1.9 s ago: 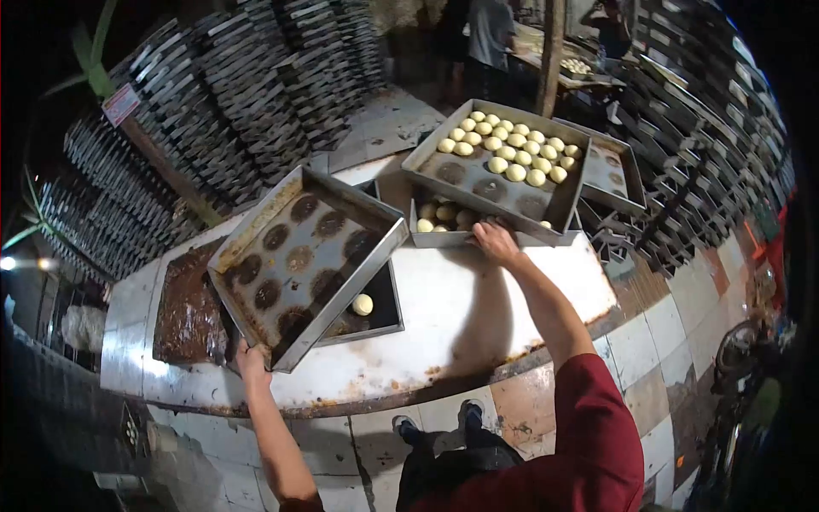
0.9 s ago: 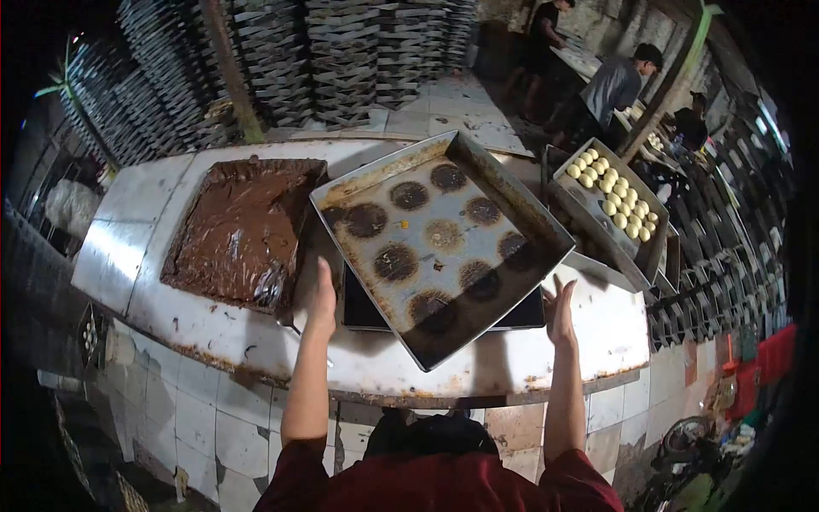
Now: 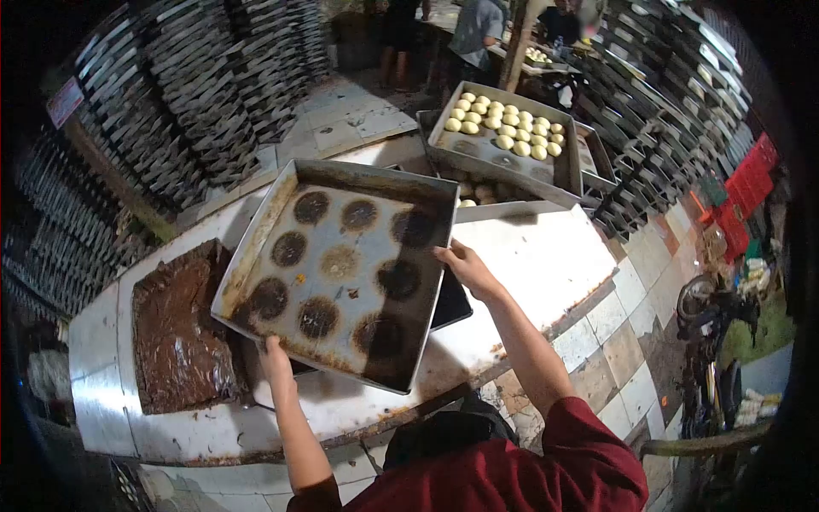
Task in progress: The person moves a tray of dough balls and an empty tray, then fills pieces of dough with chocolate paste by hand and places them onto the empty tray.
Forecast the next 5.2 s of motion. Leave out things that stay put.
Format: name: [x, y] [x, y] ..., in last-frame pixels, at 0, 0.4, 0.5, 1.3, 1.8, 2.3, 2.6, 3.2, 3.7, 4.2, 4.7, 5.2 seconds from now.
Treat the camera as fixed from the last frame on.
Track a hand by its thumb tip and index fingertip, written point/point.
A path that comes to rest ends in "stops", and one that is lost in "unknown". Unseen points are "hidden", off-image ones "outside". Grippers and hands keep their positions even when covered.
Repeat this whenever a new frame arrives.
metal spoon: [260, 404] [260, 404] [260, 404] [260, 404] [268, 390] [235, 381] [230, 391] [259, 391] [273, 395] stops
pale dough ball: hidden [551, 150] [547, 150] [449, 412] [273, 472] [235, 442] [209, 425] [195, 426] [254, 454] [346, 482] outside outside
left hand: [273, 335]/[271, 334] [317, 371]/[283, 364] [386, 394]/[354, 382] [452, 403]/[448, 386] [281, 471]/[277, 460] [236, 444]/[247, 430] [207, 428]/[215, 415] [195, 434]/[191, 405] [252, 455]/[252, 432] [328, 478]/[330, 471] outside outside
right hand: [436, 250]/[438, 242] [534, 158]/[535, 167] [542, 145]/[545, 155] [514, 420]/[511, 416] [263, 409]/[262, 397] [223, 386]/[218, 380] [206, 399]/[204, 394] [234, 407]/[232, 400] [270, 461]/[256, 454] [369, 491]/[364, 484] outside outside

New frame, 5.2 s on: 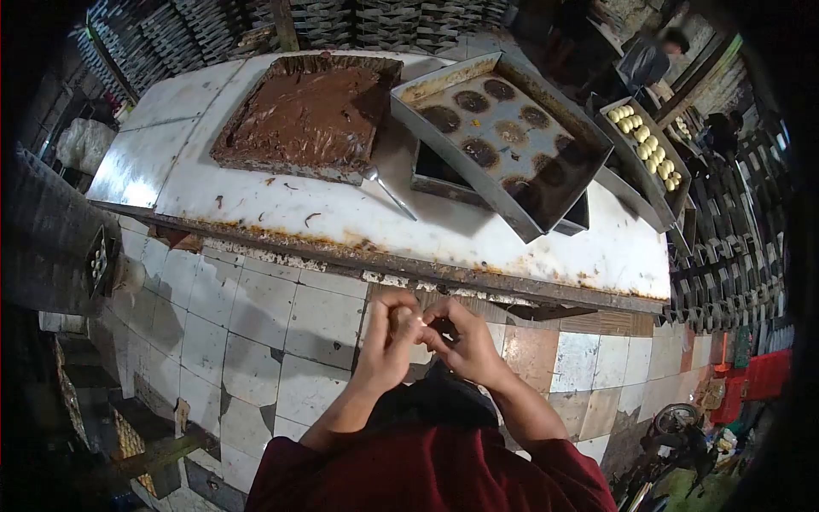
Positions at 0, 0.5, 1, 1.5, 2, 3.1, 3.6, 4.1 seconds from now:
pale dough ball: [412, 321] [526, 307] [497, 258] [423, 156] [435, 111] stops
pale dough ball: hidden hidden hidden hidden hidden [644, 168] [528, 218] [318, 217]
left hand: [414, 313]/[411, 306] [528, 307]/[529, 292] [506, 257]/[504, 240] [410, 143]/[423, 138] [366, 135]/[394, 139] [508, 245]/[490, 240] [534, 212]/[529, 205] [320, 215]/[321, 207]
right hand: [418, 333]/[425, 319] [535, 312]/[539, 301] [502, 264]/[504, 253] [412, 171]/[428, 143] [432, 114]/[438, 98] [647, 163]/[648, 166] [572, 242]/[568, 231] [371, 186]/[377, 177]

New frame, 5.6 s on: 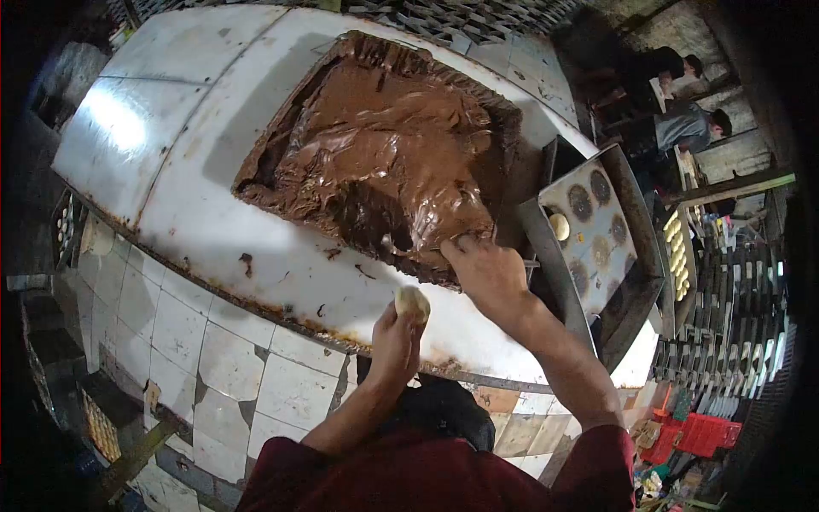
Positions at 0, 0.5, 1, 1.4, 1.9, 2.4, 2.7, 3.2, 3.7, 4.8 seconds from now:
metal spoon: [438, 256] [468, 308] [475, 312] stops
pale dough ball: [411, 305] [392, 269] [446, 345] [495, 364] [534, 405] [507, 419] [514, 407] [578, 402] [570, 378] [582, 278]
left hand: [420, 306]/[422, 292] [368, 295]/[385, 263] [451, 347]/[453, 312] [520, 390]/[524, 366] [567, 439]/[573, 420] [535, 459]/[548, 450] [542, 443]/[546, 419] [606, 426]/[609, 418] [607, 401]/[609, 387] [629, 404]/[627, 369]
right hand: [465, 265]/[454, 250] [477, 331]/[477, 307] [469, 323]/[458, 320] [535, 394]/[541, 380] [573, 431]/[582, 422] [540, 453]/[549, 443] [546, 452]/[558, 448] [609, 432]/[622, 429] [611, 397]/[621, 389] [641, 286]/[650, 262]

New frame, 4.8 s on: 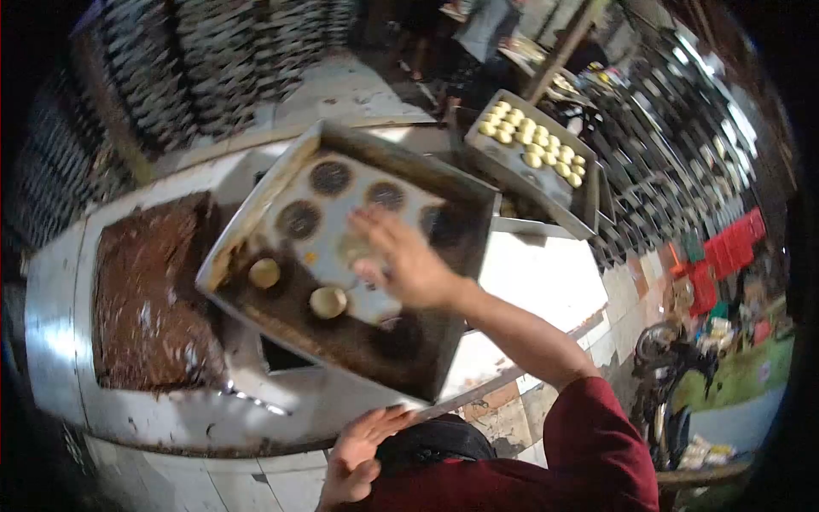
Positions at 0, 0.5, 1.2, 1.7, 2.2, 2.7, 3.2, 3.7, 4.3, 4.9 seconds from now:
metal spoon: [253, 399] [253, 399] [253, 399] [190, 383] [179, 369] [233, 369] [233, 379] [254, 391] stops
pale dough ball: hidden [530, 158] [339, 457] [226, 432] [175, 429] [146, 400] [217, 439] [306, 460] [275, 494] [285, 485]
left hand: [375, 468]/[379, 406] [450, 443]/[433, 434] [313, 473]/[311, 457] [219, 448]/[209, 428] [159, 436]/[164, 426] [125, 415]/[130, 397] [195, 449]/[193, 416] [306, 481]/[289, 458] [279, 507]/[267, 490] [276, 506]/[273, 495]
right hand: [370, 267]/[368, 224] [534, 144]/[530, 147] [303, 452]/[298, 445] [171, 404]/[164, 391] [161, 382]/[162, 374] [221, 392]/[198, 382] [191, 415]/[202, 417] [312, 473]/[301, 459] outside [293, 509]/[289, 505]

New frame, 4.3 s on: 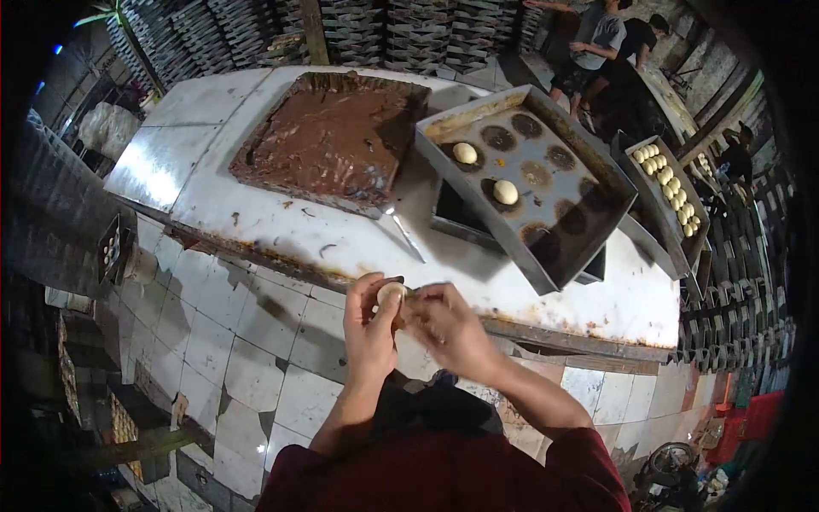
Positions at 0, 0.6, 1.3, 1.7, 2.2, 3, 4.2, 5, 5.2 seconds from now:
metal spoon: [402, 230] [402, 230] [402, 230] [402, 230] [402, 230] [402, 230] [397, 224] [346, 200] [366, 216]
pale dough ball: [392, 297] [410, 291] [542, 289] [541, 253] [546, 230] [544, 243] stops
pale dough ball: hidden hidden hidden hidden hidden [689, 226] [319, 262] [294, 203] [292, 173]
left hand: [398, 300]/[396, 280] [396, 296]/[403, 284] [559, 291]/[557, 273] [550, 257]/[556, 243] [513, 243]/[536, 246] [510, 338]/[512, 333] [324, 260]/[332, 254] [280, 206]/[299, 202] [275, 177]/[297, 173]
right hand: [416, 324]/[417, 310] [410, 309]/[417, 297] [561, 317]/[570, 299] [551, 276]/[560, 260] [549, 224]/[558, 208] [677, 210]/[680, 213] [393, 219]/[402, 212] [331, 191]/[324, 179] [352, 210]/[342, 194]

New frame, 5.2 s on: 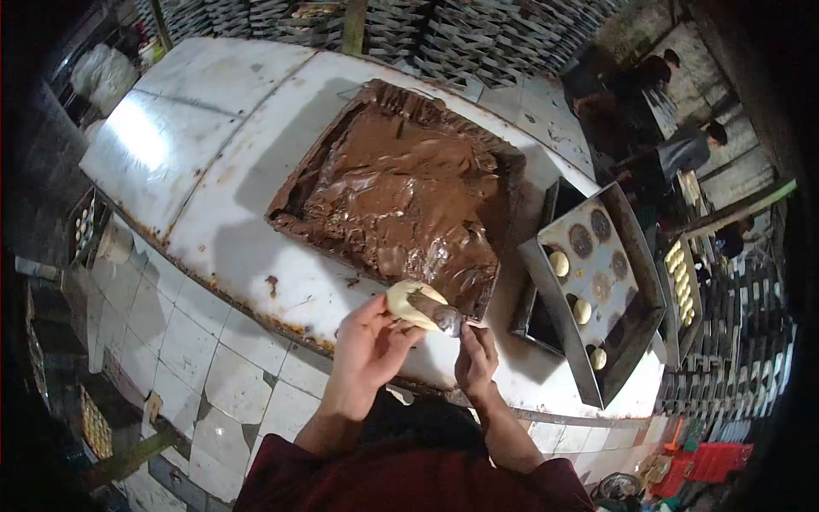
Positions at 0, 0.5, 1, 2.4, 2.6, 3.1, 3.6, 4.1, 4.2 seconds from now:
metal spoon: [456, 321] [472, 322] [482, 348] stops
pale dough ball: [416, 305] [460, 377] [541, 418] [624, 432] [635, 415] [641, 332] [623, 330] stops
pale dough ball: hidden hidden hidden [685, 315] [685, 315] [685, 315] [685, 315] [693, 310] [704, 324]
left hand: [384, 299]/[409, 290] [449, 372]/[453, 336] [547, 424]/[546, 405] [628, 434]/[631, 424] [634, 414]/[636, 401] [623, 413]/[619, 394] [611, 427]/[617, 409] [613, 449]/[615, 427] [624, 443]/[624, 422]
right hand: [463, 337]/[463, 325] [480, 346]/[469, 349] [549, 422]/[547, 410] [614, 440]/[628, 434] [622, 435]/[646, 420] [649, 324]/[659, 317] [683, 312]/[678, 314] [696, 311]/[696, 306] [702, 334]/[702, 325]

